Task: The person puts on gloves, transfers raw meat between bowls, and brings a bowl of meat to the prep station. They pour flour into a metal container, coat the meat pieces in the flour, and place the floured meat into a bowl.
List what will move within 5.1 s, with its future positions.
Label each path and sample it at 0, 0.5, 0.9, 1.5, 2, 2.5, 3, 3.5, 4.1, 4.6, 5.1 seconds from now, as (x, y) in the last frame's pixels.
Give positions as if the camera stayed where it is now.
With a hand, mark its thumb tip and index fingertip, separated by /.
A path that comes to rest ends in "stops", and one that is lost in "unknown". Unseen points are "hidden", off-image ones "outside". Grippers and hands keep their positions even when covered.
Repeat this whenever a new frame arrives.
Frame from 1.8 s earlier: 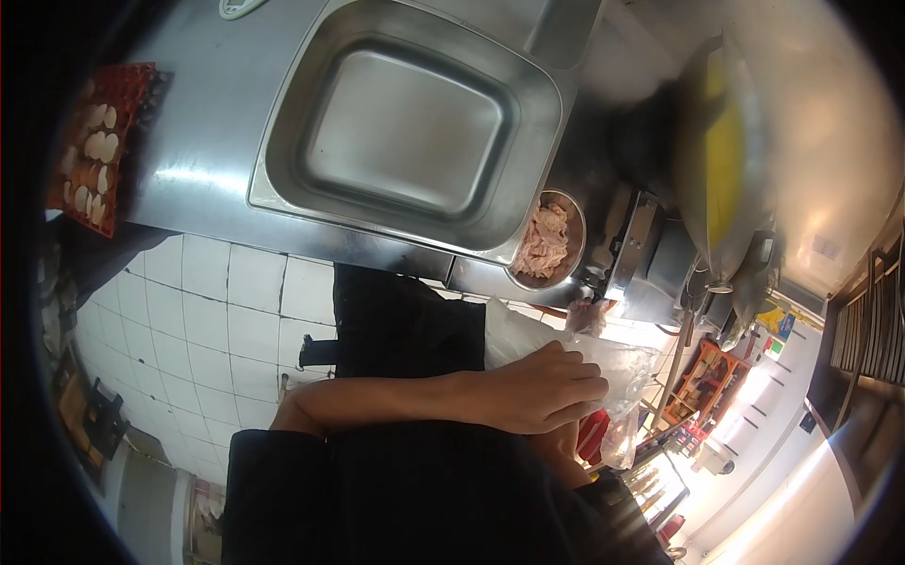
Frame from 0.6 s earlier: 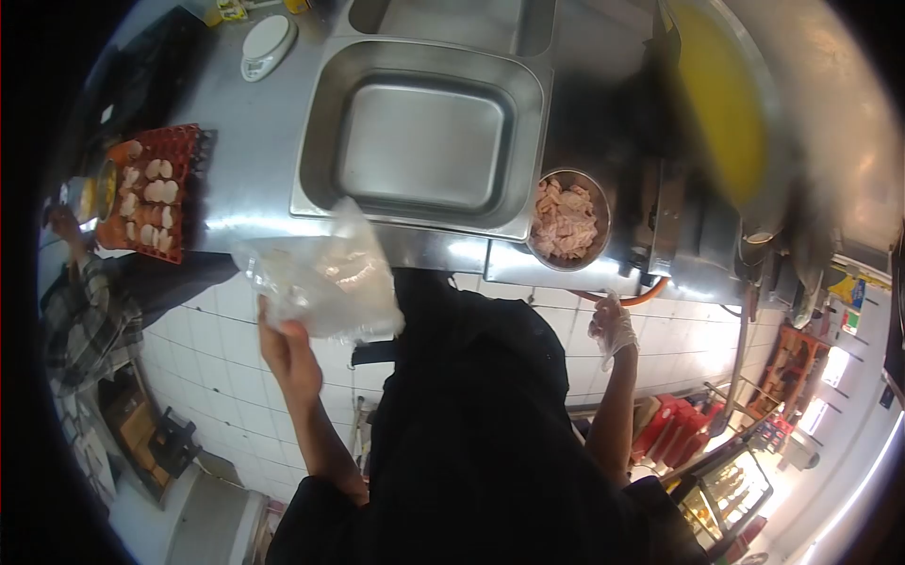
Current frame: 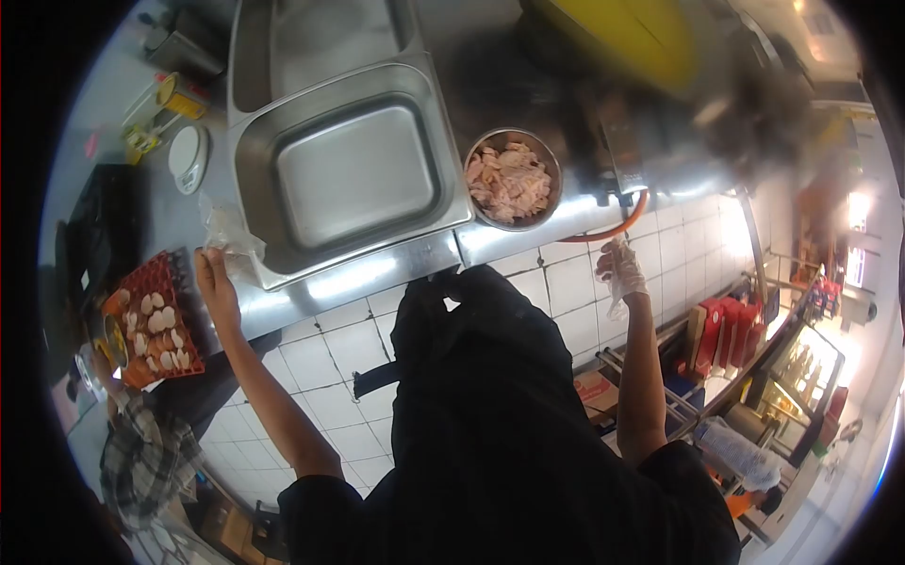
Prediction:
clear plastic flour bag: (231, 237) (238, 244) (238, 244) (238, 244) (238, 244) (238, 244) (238, 244) (237, 223) (193, 179) outside outside
black stove knob: (604, 199) (604, 199) (621, 198) (621, 196) (619, 199) (624, 202) hidden hidden hidden hidden hidden
left hand: (211, 250)/(219, 254) (602, 259)/(590, 251) (631, 203)/(623, 217) (626, 200)/(630, 202) (626, 202)/(618, 207) (590, 259)/(586, 250) (297, 298)/(302, 297) (263, 241)/(215, 257) (201, 214)/(183, 208) (259, 61)/(233, 33) outside
right hand: (613, 237)/(604, 250) (656, 216)/(651, 224) (629, 138)/(630, 150) (629, 147)/(634, 159) (630, 145)/(632, 164) (655, 200)/(664, 211) (606, 200)/(624, 206) (604, 236)/(626, 222) (453, 188)/(465, 154) (309, 7)/(269, 19) outside

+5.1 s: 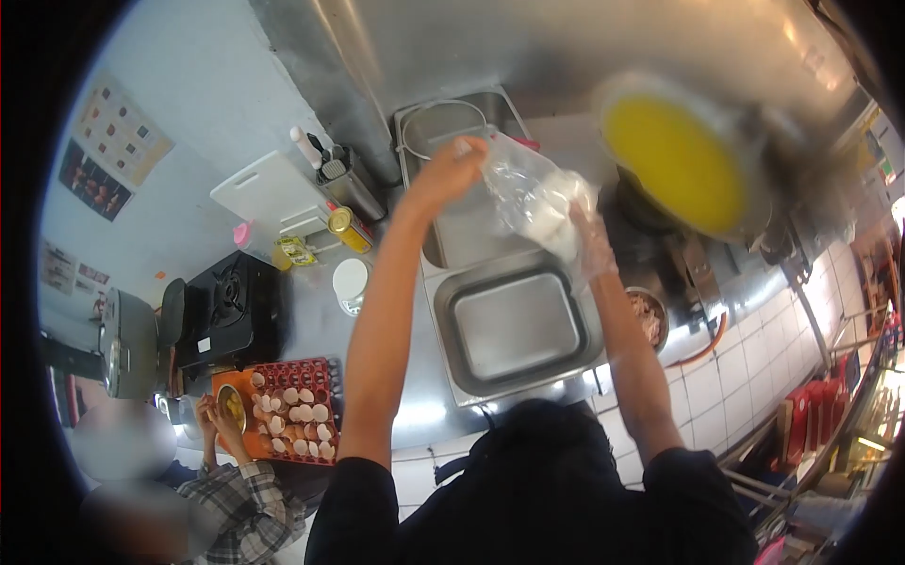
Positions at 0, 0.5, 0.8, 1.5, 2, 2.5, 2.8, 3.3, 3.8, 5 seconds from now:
clear plastic flour bag: (540, 195) (505, 182) (486, 175) (494, 181) (486, 173) (485, 175) (484, 172) (464, 156) (461, 158) (457, 166)
left hand: (491, 148)/(488, 149) (473, 196)/(473, 199) (448, 205)/(449, 204) (474, 192)/(468, 175) (466, 184)/(451, 181) (467, 192)/(475, 198) (470, 191)/(476, 196) (453, 192)/(441, 181) (442, 193)/(433, 187) (434, 206)/(432, 203)
right hand: (569, 209)/(570, 192) (508, 180)/(510, 141) (489, 162)/(489, 138) (483, 169)/(485, 140) (478, 147)/(491, 135) (457, 146)/(468, 132) (475, 136)/(481, 131) (472, 119)/(472, 115) (489, 112)/(489, 111) (462, 113)/(473, 113)

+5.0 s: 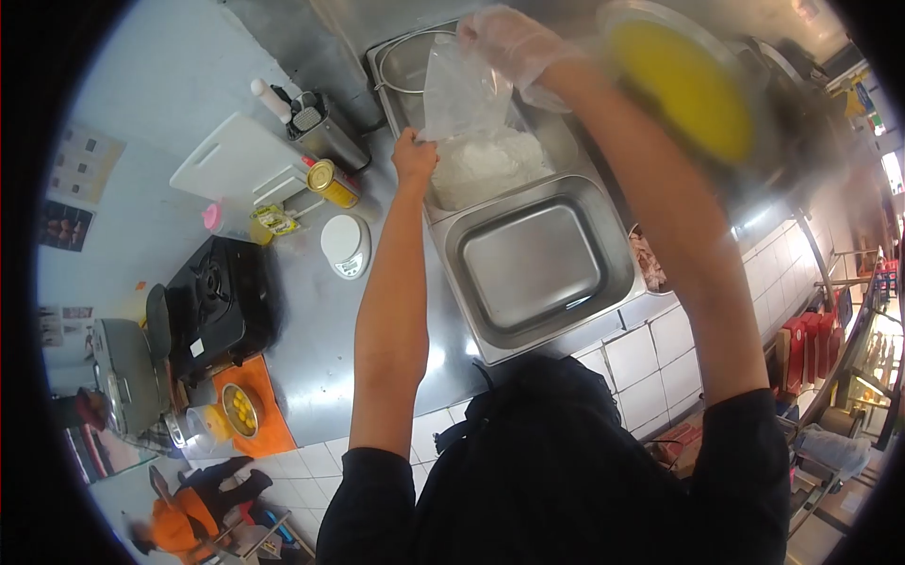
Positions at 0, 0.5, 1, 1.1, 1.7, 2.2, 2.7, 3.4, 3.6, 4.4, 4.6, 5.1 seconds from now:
clear plastic flour bag: (464, 90) (467, 78) (497, 99) (509, 110) (499, 119) (377, 245) (411, 300) stops
left hand: (430, 143)/(426, 140) (428, 139)/(427, 139) (426, 121)/(418, 112) (430, 123)/(423, 112) (431, 82)/(425, 73) (341, 212)/(338, 202) (418, 280)/(410, 267) (538, 415)/(538, 410) (556, 419)/(556, 414) (550, 396)/(550, 391) (523, 384)/(525, 378) (403, 261)/(410, 266)
right hand: (467, 30)/(477, 31) (488, 32)/(483, 29) (569, 75)/(573, 69) (574, 98)/(579, 94) (555, 168)/(556, 174) (473, 394)/(466, 384) (656, 278)/(650, 285) (556, 390)/(561, 398) (581, 409)/(593, 414) (598, 427)/(612, 437) (621, 423)/(625, 430) (668, 282)/(667, 282)

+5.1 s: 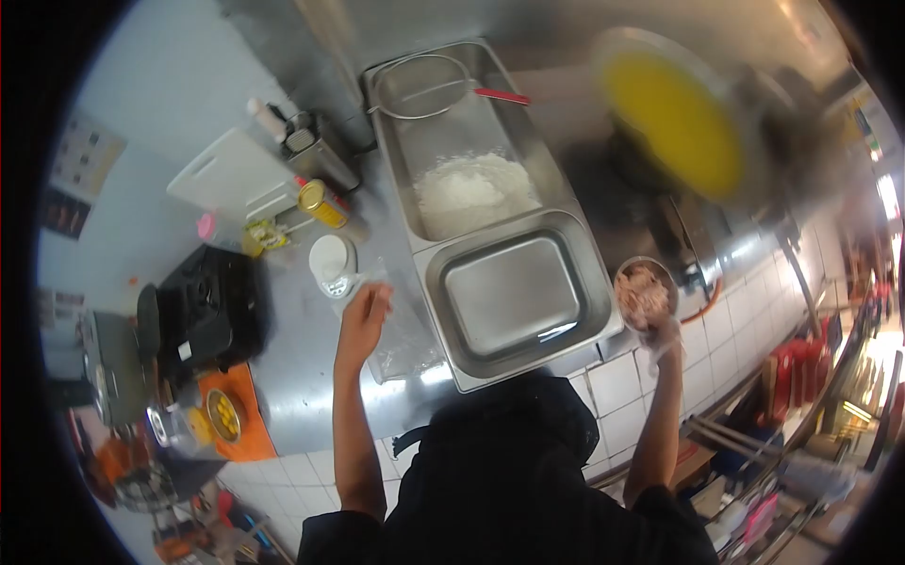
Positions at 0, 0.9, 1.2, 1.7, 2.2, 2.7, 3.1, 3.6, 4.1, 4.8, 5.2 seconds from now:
round steel bowl: (645, 294) (474, 124) (477, 110) (480, 146) (369, 173) (386, 264) (382, 258) stops
pile of raw meat pieces: (642, 295) (455, 167) (441, 170) (441, 170) (441, 170) (431, 174) (405, 158) (420, 173) (409, 167) (400, 158) (411, 162)
left hand: (384, 290)/(391, 295) (444, 110)/(442, 117) (443, 99)/(444, 99) (449, 124)/(448, 125) (330, 188)/(333, 189) (362, 278)/(371, 279) (365, 265)/(370, 275) (388, 158)/(382, 164) (397, 149)/(381, 160) stops
right hand: (648, 316)/(647, 316) (506, 140)/(482, 106) (513, 129)/(486, 94) (516, 103)/(508, 88) (499, 185)/(511, 183) (469, 147)/(477, 144) (436, 147)/(456, 142) (415, 170)/(422, 166) (452, 196)/(453, 163) (481, 215)/(472, 169) (452, 209)/(453, 169)

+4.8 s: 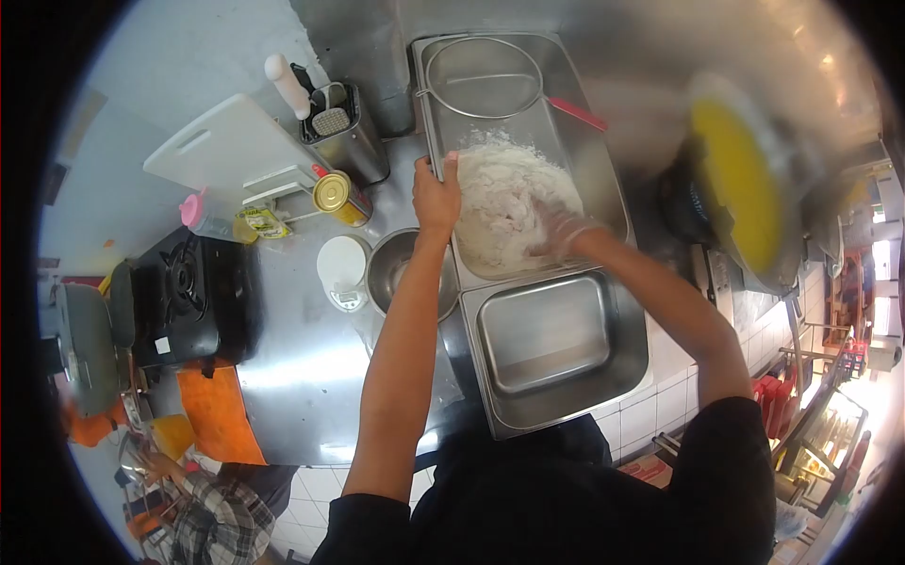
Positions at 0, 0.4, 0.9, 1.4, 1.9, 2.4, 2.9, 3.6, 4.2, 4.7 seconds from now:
pile of raw meat pieces: (511, 210) (518, 215) (507, 207) (508, 219) (518, 220) (522, 223) (495, 213) (491, 212) (460, 219) (496, 234)
left hand: (453, 155)/(428, 160) (453, 155)/(428, 159) (450, 152)/(429, 159) (448, 154)/(428, 159) (450, 153)/(430, 160) (450, 154)/(431, 160) (448, 155)/(429, 161) (445, 155)/(429, 161) (415, 145)/(388, 139) (295, 84)/(267, 55)
right hand: (533, 246)/(530, 190) (500, 233)/(506, 184) (491, 228)/(496, 190) (470, 230)/(469, 211) (514, 195)/(527, 173) (517, 219)/(519, 183) (535, 230)/(539, 195) (514, 195)/(527, 188) (496, 255)/(470, 225) (500, 235)/(485, 193)

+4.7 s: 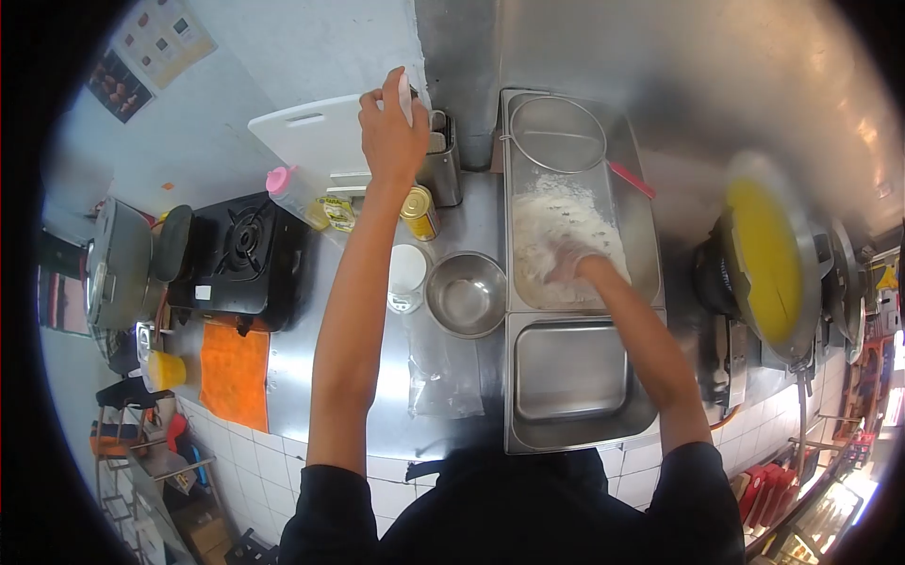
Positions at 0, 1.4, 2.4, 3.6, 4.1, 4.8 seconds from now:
left hand: (418, 103)/(400, 72) (525, 251)/(506, 247) (519, 252)/(505, 251) (521, 252)/(503, 249) (521, 252)/(505, 250) (438, 299)/(415, 288)
right hand: (550, 274)/(543, 235) (552, 281)/(540, 244) (575, 261)/(583, 222) (573, 252)/(569, 218) (559, 269)/(556, 238) (596, 241)/(599, 221)

